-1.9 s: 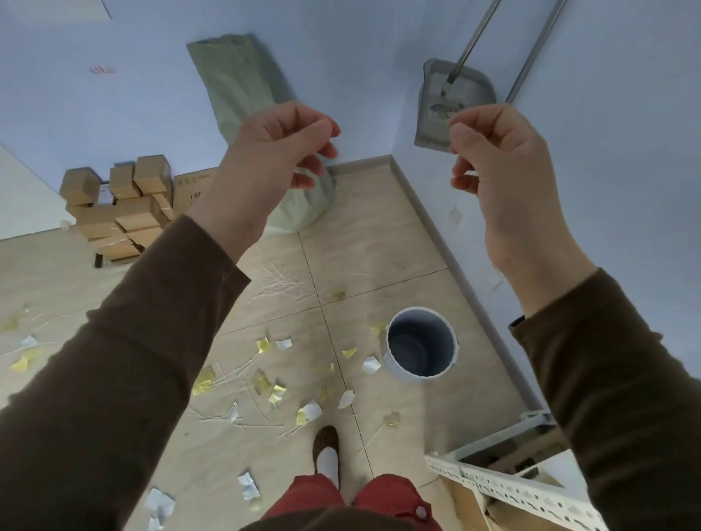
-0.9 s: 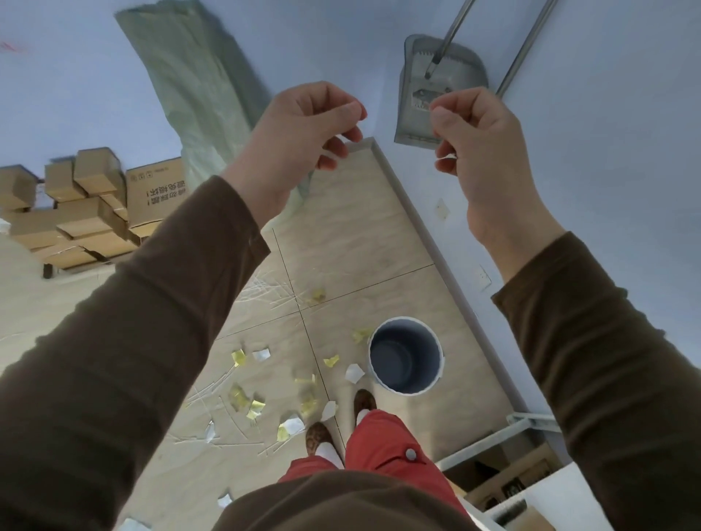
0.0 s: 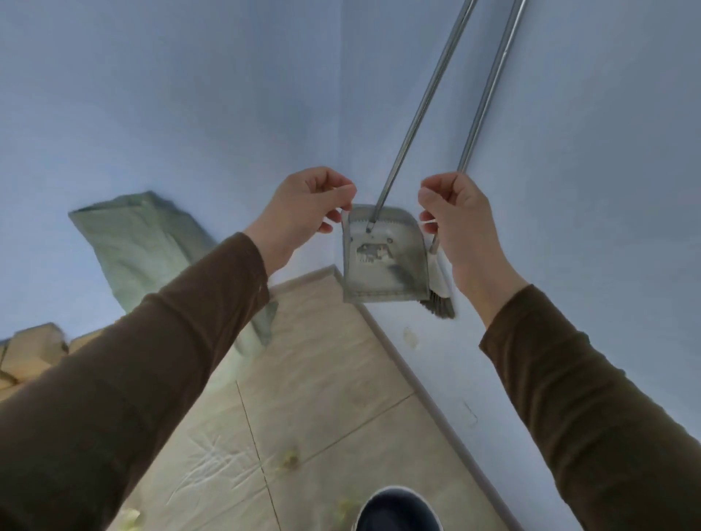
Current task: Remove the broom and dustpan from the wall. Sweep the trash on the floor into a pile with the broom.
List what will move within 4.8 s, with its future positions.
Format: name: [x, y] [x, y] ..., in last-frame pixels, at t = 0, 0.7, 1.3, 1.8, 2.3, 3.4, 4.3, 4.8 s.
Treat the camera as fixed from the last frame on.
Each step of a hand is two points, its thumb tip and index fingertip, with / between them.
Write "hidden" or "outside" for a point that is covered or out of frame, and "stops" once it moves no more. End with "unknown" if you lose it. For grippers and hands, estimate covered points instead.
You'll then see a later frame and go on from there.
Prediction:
grey broom with metal pole: [483, 112] [483, 112] [483, 112] [489, 93] [490, 89] [466, 150] [375, 358] [335, 444]
grey long-handled dustpan: [383, 252] [383, 252] [383, 252] [379, 219] [380, 213] [366, 268] [297, 435] [261, 510]
left hand: [348, 189]/[351, 195] [461, 40]/[460, 43] outside outside outside [435, 49]/[432, 45] [270, 301]/[284, 335] [175, 459]/[200, 462]
right hand: [424, 192]/[422, 188] [513, 31]/[521, 23] outside outside outside [482, 49]/[500, 38] [374, 294]/[376, 302] [347, 444]/[343, 438]

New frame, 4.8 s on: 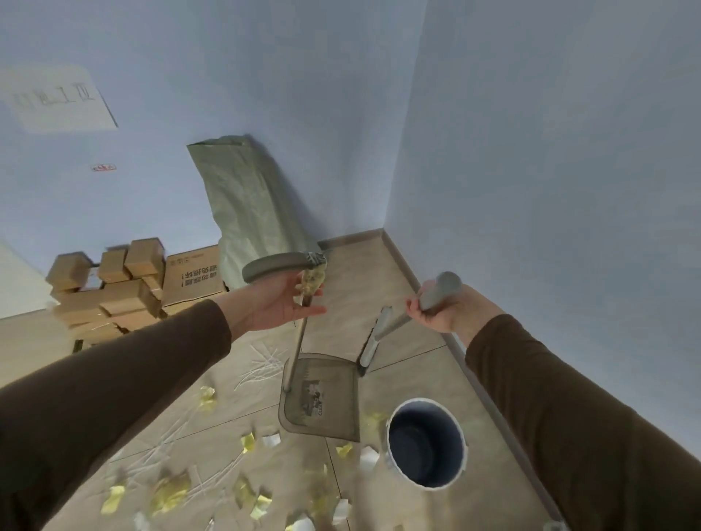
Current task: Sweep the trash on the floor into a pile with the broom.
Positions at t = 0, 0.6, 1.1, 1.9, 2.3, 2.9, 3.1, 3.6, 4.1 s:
grey broom with metal pole: [396, 323] [363, 370] [288, 454] outside outside outside outside outside outside
grey long-handled dustpan: [317, 394] [290, 448] [255, 493] outside outside outside outside outside outside
left hand: [316, 268]/[326, 279] [263, 396]/[284, 379] outside unknown
right hand: [421, 292]/[416, 292] [382, 397]/[377, 394] [273, 520]/outside outside outside outside unknown

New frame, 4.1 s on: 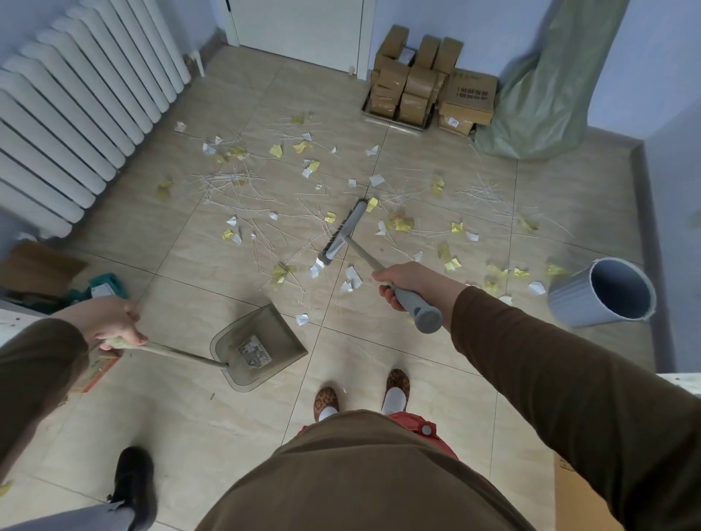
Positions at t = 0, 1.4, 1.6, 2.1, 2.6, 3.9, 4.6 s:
grey broom with metal pole: [375, 265] [478, 259] [529, 263] [616, 270] [593, 256] [599, 280] [555, 264]
grey long-handled dustpan: [254, 348] [257, 364] stops
yellow and white paper scraps and thin sticks: [334, 216] [334, 216] [334, 216] [334, 216] [334, 216] [470, 189] [468, 193]
left hand: [144, 343]/[132, 327] [369, 253]/[362, 245] [419, 244]/[411, 238] [511, 238]/[501, 232] [510, 243]/[503, 226] [531, 251]/[526, 243] [511, 247]/[505, 239]
right hand: [372, 275]/[378, 282] [478, 292]/[477, 283] [529, 290]/[529, 287] [609, 291]/[598, 286] [588, 271]/[581, 268] [597, 304]/[591, 295] [551, 277]/[548, 274]

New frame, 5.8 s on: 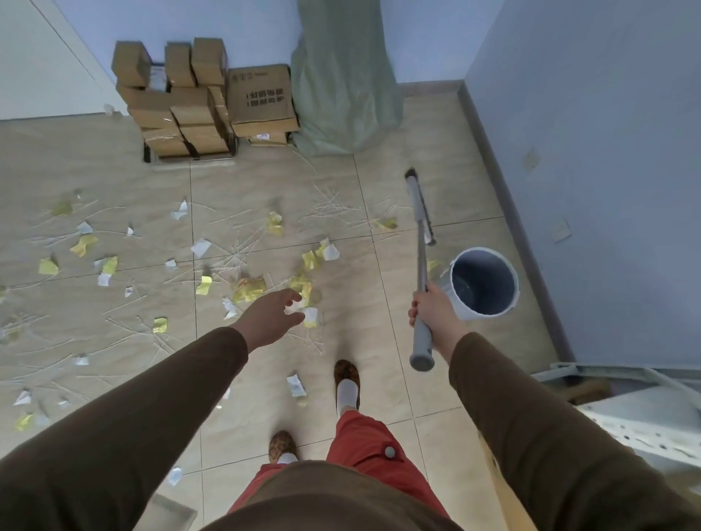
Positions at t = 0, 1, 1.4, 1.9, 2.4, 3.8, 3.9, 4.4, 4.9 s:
grey broom with metal pole: [422, 268] [389, 249] [447, 192] [388, 192] [367, 168] [287, 194] [287, 207] [319, 277] [274, 318]
yellow and white paper scraps and thin sticks: [246, 287] [249, 250] [268, 226] [279, 211] [259, 207] [257, 267] [253, 279] [253, 279] [227, 297]
left hand: [302, 315]/[299, 299] [317, 263]/[313, 251] [324, 237]/[319, 226] [328, 206]/[320, 196] [305, 201]/[299, 191] [236, 207]/[229, 199] [228, 219]/[222, 210] [202, 301]/[200, 285] [203, 344]/[199, 327]
right hand: [417, 297]/[412, 286] [397, 274]/[392, 263] [448, 211]/[446, 206] [391, 211]/[384, 211] [386, 184]/[374, 182] [313, 201]/[300, 203] [316, 222]/[302, 215] [328, 304]/[319, 304] [286, 339]/[283, 340]

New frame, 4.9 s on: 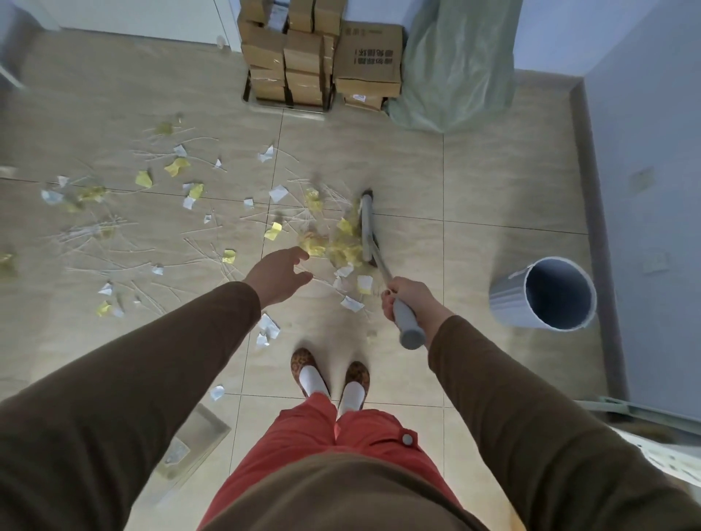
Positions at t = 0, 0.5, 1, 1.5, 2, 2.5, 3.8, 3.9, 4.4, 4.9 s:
grey broom with metal pole: [382, 267] [408, 327] [293, 324] [227, 416] [173, 471] [215, 359] [64, 334] [63, 332] [132, 274] [120, 283]
yellow and white paper scraps and thin sticks: [318, 241] [317, 256] [275, 265] [229, 278] [222, 280] [220, 274] [175, 226] [175, 226] [137, 223] [132, 226]
left hand: [310, 274]/[306, 258] [315, 298]/[310, 279] [241, 332]/[241, 311] [197, 338]/[198, 316] [160, 362]/[158, 341] [145, 367]/[142, 346] [54, 338]/[53, 324] [47, 338]/[44, 324] [60, 312]/[61, 299] [40, 316]/[40, 301]
right hand: [388, 290]/[387, 289] [387, 350]/[385, 338] [288, 337]/[288, 327] [237, 434]/[238, 438] [206, 465]/[205, 471] [232, 367]/[237, 365] [90, 337]/[91, 342] [91, 333]/[93, 341] [153, 285]/[156, 281] [137, 291]/[147, 290]

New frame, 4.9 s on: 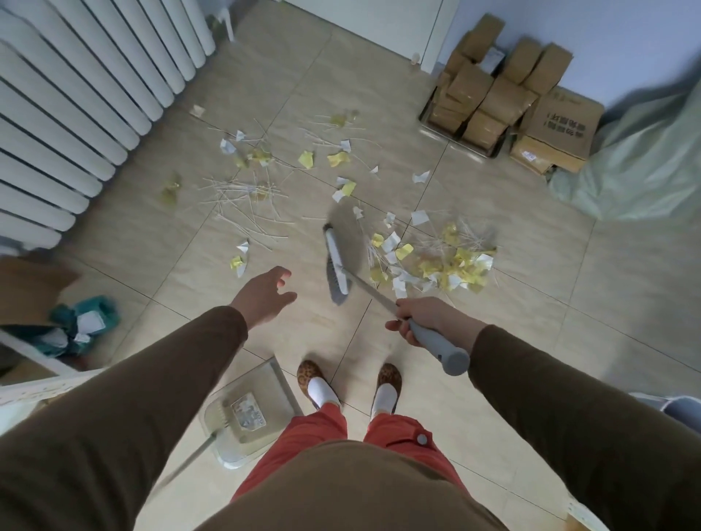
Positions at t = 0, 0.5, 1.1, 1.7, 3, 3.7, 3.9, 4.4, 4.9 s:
grey broom with metal pole: [378, 297] [262, 280] [327, 215] [220, 152] [177, 63] [294, 63] [289, 37] [300, 1] [353, 50]
yellow and white paper scraps and thin sticks: [411, 252] [391, 239] [391, 186] [397, 219] [397, 219] [376, 107] [375, 92] [384, 77] [376, 83]
left hand: [294, 295]/[287, 277] [243, 283]/[236, 265] [246, 227]/[240, 214] [198, 183]/[191, 171] [154, 105]/[153, 96] [215, 55]/[216, 48] [233, 35]/[233, 28] [240, 34]/[244, 28] [282, 24]/[288, 20]
right hand: [400, 314]/[393, 310] [293, 292]/[291, 289] [343, 229]/[338, 231] [245, 170]/[247, 163] [197, 74]/[197, 80] [302, 72]/[300, 79] [300, 45]/[300, 52] [310, 7]/[305, 8] [356, 65]/[349, 62]

